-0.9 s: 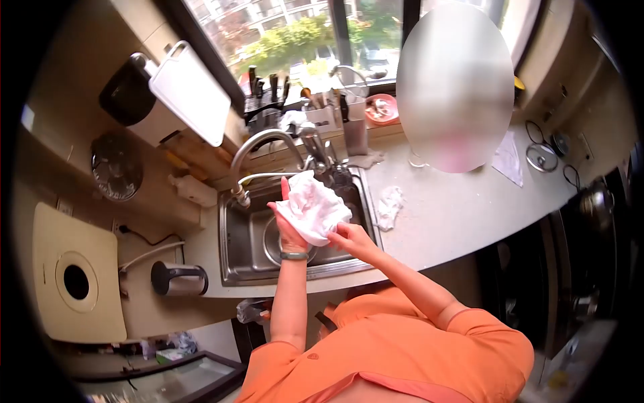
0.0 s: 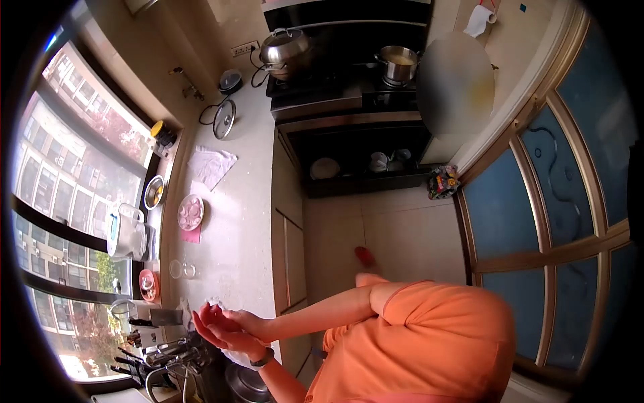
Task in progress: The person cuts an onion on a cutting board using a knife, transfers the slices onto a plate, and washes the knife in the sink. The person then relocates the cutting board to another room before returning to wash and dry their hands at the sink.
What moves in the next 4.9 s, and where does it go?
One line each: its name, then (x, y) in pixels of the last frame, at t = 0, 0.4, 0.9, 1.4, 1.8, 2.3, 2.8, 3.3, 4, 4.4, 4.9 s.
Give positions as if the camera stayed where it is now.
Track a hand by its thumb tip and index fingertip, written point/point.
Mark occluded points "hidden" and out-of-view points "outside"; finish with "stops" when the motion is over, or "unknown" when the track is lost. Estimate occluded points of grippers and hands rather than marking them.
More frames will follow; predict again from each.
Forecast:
white cloth: (232, 348) (254, 204) (260, 165) (231, 159) (231, 174) (244, 144) (272, 120) (273, 222) (215, 370) (205, 372) (215, 376)
left hand: (212, 323)/(193, 309) (237, 212)/(236, 200) (239, 163)/(240, 159) (226, 152)/(228, 150) (228, 153)/(228, 152) (238, 125)/(239, 123) (256, 103)/(264, 98) (246, 225)/(236, 219) outside outside outside
right hand: (220, 304)/(210, 313) (240, 223)/(226, 211) (237, 151)/(240, 152) (242, 138)/(226, 118) (301, 84)/(300, 79) (329, 73)/(328, 65) (316, 73)/(312, 67) (270, 208)/(247, 216) (210, 385)/(216, 388) (199, 383)/(203, 385) (206, 390)/(207, 386)

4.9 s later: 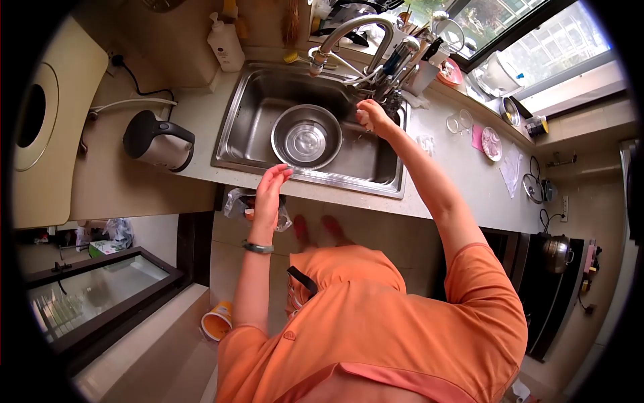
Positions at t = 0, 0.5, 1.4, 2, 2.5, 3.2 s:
white cloth: (363, 120) (351, 141) (392, 136) (349, 20) (361, 33) (361, 33)
left hand: (279, 175)/(284, 164) (269, 119)/(273, 113) (407, 109)/(415, 105) (389, 7)/outside (393, 37)/(400, 25) (362, 103)/(368, 97)
right hand: (358, 105)/(357, 106) (345, 136)/(350, 135) (452, 99)/(437, 109) (422, 121)/(415, 125) (454, 64)/(455, 62) (426, 24)/(429, 24)

